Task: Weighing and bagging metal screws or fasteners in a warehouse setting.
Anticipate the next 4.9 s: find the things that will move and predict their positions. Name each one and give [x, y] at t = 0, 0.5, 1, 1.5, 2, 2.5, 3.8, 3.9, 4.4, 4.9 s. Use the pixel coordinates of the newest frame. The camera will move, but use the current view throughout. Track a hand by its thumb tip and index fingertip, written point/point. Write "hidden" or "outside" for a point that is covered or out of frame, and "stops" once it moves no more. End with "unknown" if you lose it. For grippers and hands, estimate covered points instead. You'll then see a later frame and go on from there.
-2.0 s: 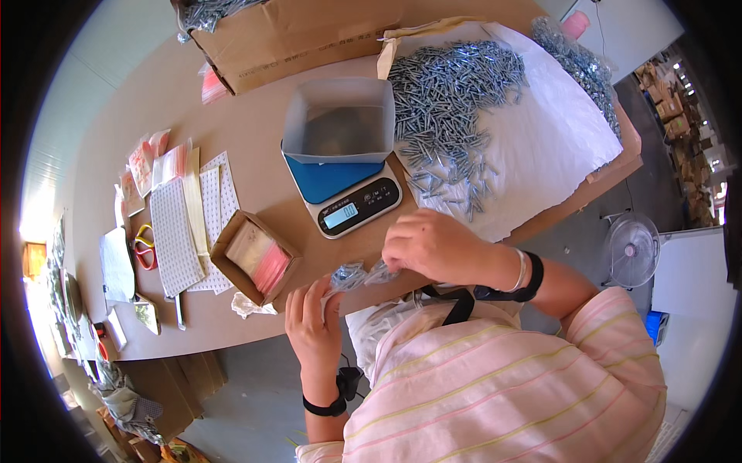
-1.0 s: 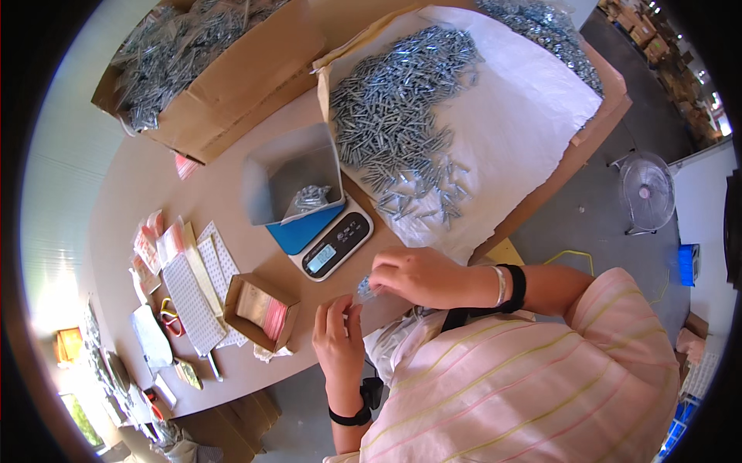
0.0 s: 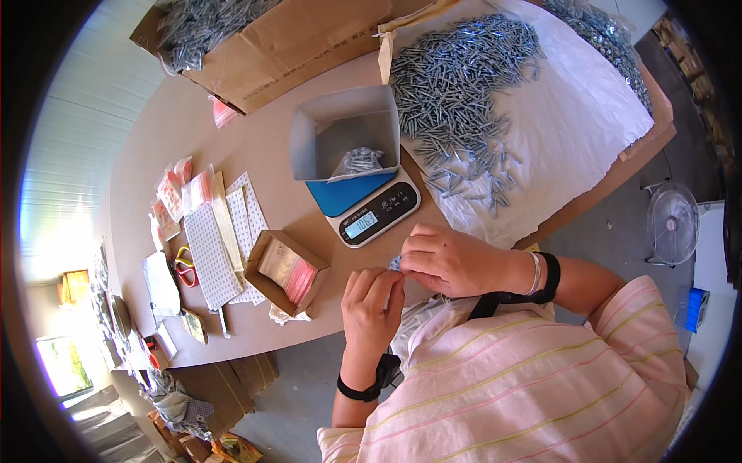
small clear zip bag of screws: [361, 161] [361, 161] [362, 158] [402, 73] [546, 128] [531, 144] outside outside hidden hidden
small clear zip bag of screws: [397, 264] [398, 269] [344, 242] [340, 158] [340, 158] [345, 149] outside outside hidden hidden
left hand: [399, 281]/[399, 277] [386, 287]/[386, 281] [325, 245]/[331, 235] [317, 143]/[307, 126] [332, 133]/[302, 155] [356, 147]/[327, 156] [369, 207]/[365, 178] [365, 219]/[348, 185] [301, 255]/[268, 229] [321, 300]/[294, 279]
right hand: [413, 281]/[410, 272] [413, 278]/[424, 262] [363, 145]/[347, 148] [416, 67]/[399, 70] [572, 107]/[531, 94] [554, 128]/[519, 105] outside outside unknown

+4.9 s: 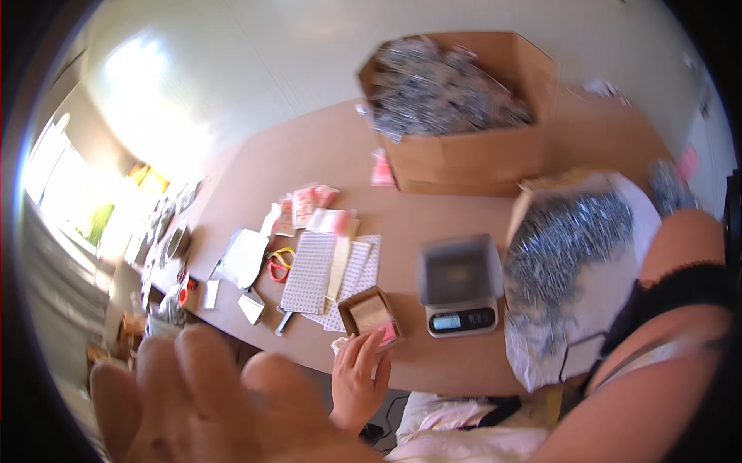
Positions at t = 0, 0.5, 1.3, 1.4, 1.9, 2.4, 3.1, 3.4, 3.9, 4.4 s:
gray plastic tub: [460, 270] [460, 270] [460, 270] [460, 270] [460, 270] [490, 265] [623, 205] [618, 223] [633, 221] [646, 218]
left hand: [388, 356]/[382, 331] [342, 345]/[328, 320] outside outside [367, 329]/[370, 324] [374, 330]/[354, 328] [363, 327]/[357, 328] [362, 328]/[358, 326] [363, 326]/[359, 321] [356, 315]/[357, 311]

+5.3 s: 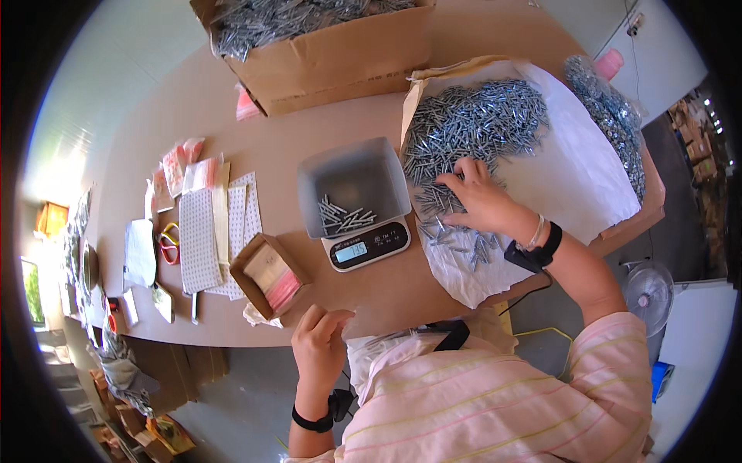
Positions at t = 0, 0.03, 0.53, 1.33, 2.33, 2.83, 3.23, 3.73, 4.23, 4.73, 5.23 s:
gray plastic tub: [352, 188] [352, 188] [352, 188] [352, 188] [352, 188] [338, 243] [311, 276] [313, 307] [530, 156] [540, 125] [557, 141]
small clear zip bag: [347, 321] [349, 320] [351, 322] [331, 324] [354, 304] [361, 279] [371, 275] [370, 289] [366, 295] [364, 305] [357, 301]
bunch of silver screws: [344, 215] [344, 215] [344, 215] [344, 215] [344, 215] [331, 246] [308, 294] [345, 296] [365, 296] [363, 306] [357, 302]
left hand: [339, 318]/[340, 321] [342, 318]/[343, 320] [360, 323]/[349, 320] [349, 319]/[338, 315] [375, 303]/[360, 298] [370, 280]/[356, 275] [380, 278]/[365, 270] [392, 276]/[377, 261] [392, 286]/[358, 286] [387, 312]/[349, 288] [369, 325]/[356, 307]
right hand: [447, 197]/[446, 177] [452, 202]/[448, 183] [456, 159]/[450, 152] [391, 193]/[385, 180] [390, 168]/[406, 180] [380, 230]/[392, 149] [361, 314]/[358, 212] [394, 362]/[368, 292] [543, 181]/[602, 149] [513, 148]/[552, 133] [579, 164]/[565, 161]

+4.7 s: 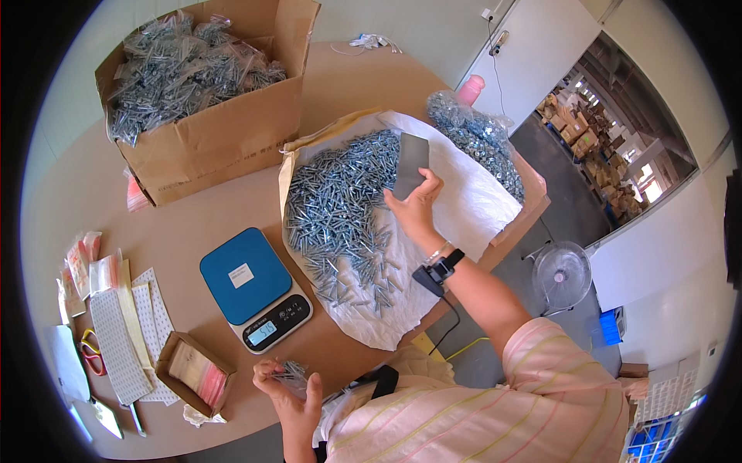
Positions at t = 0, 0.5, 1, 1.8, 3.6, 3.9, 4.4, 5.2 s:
gray plastic tub: [410, 166] [428, 176] [262, 241] [238, 262] stops
small clear zip bag: [292, 376] [285, 374] [308, 371] [314, 366] hidden hidden hidden hidden
small clear zip bag: hidden hidden hidden hidden hidden [186, 371] [219, 405] [270, 395]
bunch of silver screws: [292, 377] [285, 376] [307, 374] [312, 364] hidden hidden hidden hidden
bunch of silver screws: hidden hidden [272, 240] [249, 262] stops
left hand: [316, 376]/[272, 364] [305, 393]/[286, 380] [301, 392]/[304, 378] [305, 385]/[303, 382] [206, 378]/[204, 374] [185, 373]/[185, 366] [195, 395]/[193, 411] [279, 386]/[268, 393]
right hand: [388, 193]/[423, 170] [454, 190]/[440, 190] [299, 203]/[293, 206] [334, 363]/[331, 358] [324, 237]/[323, 212] [334, 212]/[334, 207] [334, 221]/[334, 223] [246, 243]/[249, 236]

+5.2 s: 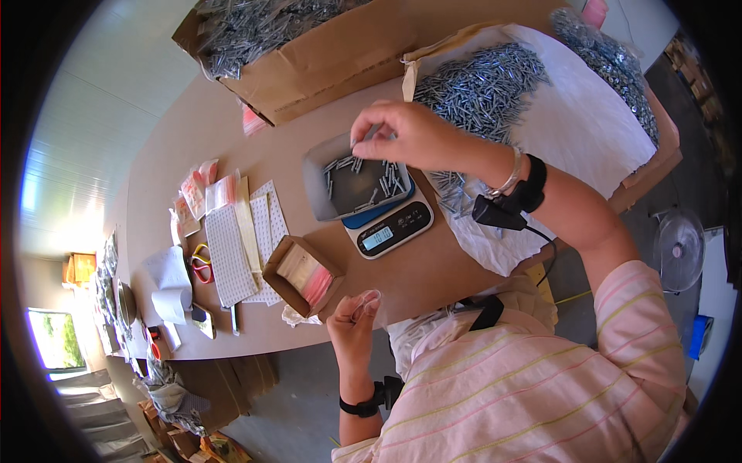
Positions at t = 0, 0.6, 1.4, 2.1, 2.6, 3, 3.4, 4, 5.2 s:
gray plastic tub: [356, 177] [356, 177] [336, 234] [315, 286] [361, 287] [568, 138] [521, 107] [437, 117] [363, 165]
small clear zip bag: [369, 306] [381, 291] [384, 261] [387, 253] [392, 268] [396, 280] [404, 284] [403, 282] [428, 273]
bunch of silver screws: [370, 177] [370, 177] [348, 214] [323, 297] [375, 287] [397, 282] [405, 284] [404, 282] [429, 271]
bunch of silver screws: hidden hidden hidden hidden hidden hidden hidden [431, 129] [361, 186]
left hand: [379, 298]/[367, 303] [387, 286]/[374, 283] [400, 253]/[391, 254] [407, 247]/[389, 244] [413, 256]/[394, 245] [420, 270]/[379, 264] [414, 300]/[391, 274] [392, 298]/[401, 287] [419, 291]/[414, 287]
right hand: [359, 152]/[363, 146] [415, 117]/[425, 125] [377, 197]/[369, 126] [390, 326]/[343, 251] [434, 325]/[402, 282] [559, 156]/[604, 141] [497, 133]/[546, 122] [492, 98]/[469, 103] [448, 272]/[448, 265]

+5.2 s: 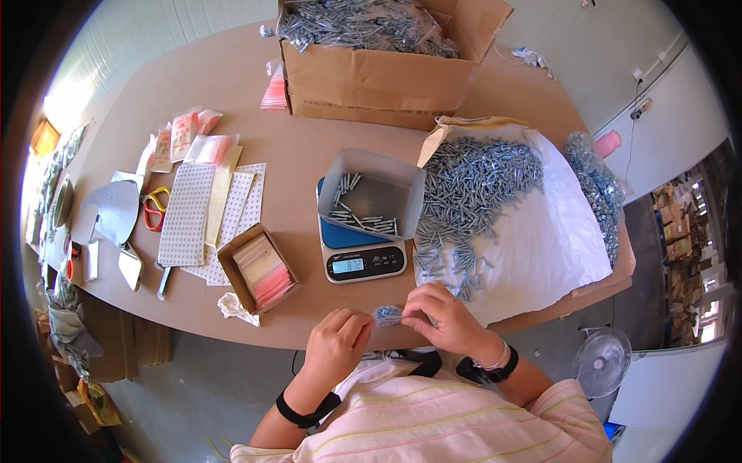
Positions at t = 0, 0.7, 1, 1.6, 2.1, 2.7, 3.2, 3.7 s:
small clear zip bag: [388, 315] [383, 325] [382, 24] hidden hidden hidden hidden hidden
small clear zip bag: hidden hidden hidden hidden hidden [253, 267] [281, 300] [301, 315]
bunch of silver screws: [388, 314] [383, 323] [380, 29] hidden hidden hidden hidden hidden
left hand: [373, 328]/[370, 323] [374, 332]/[374, 325] [286, 293]/[279, 280] [270, 284]/[261, 275] [269, 286]/[261, 279] [242, 268]/[250, 261] [268, 286]/[257, 296] [302, 319]/[293, 320]
right hand: [406, 320]/[409, 314] [397, 326]/[399, 319] [409, 14]/[413, 9] [444, 217]/[456, 202] [452, 230]/[454, 227] [420, 191]/[419, 181] [441, 225]/[447, 202] [454, 216]/[450, 210]

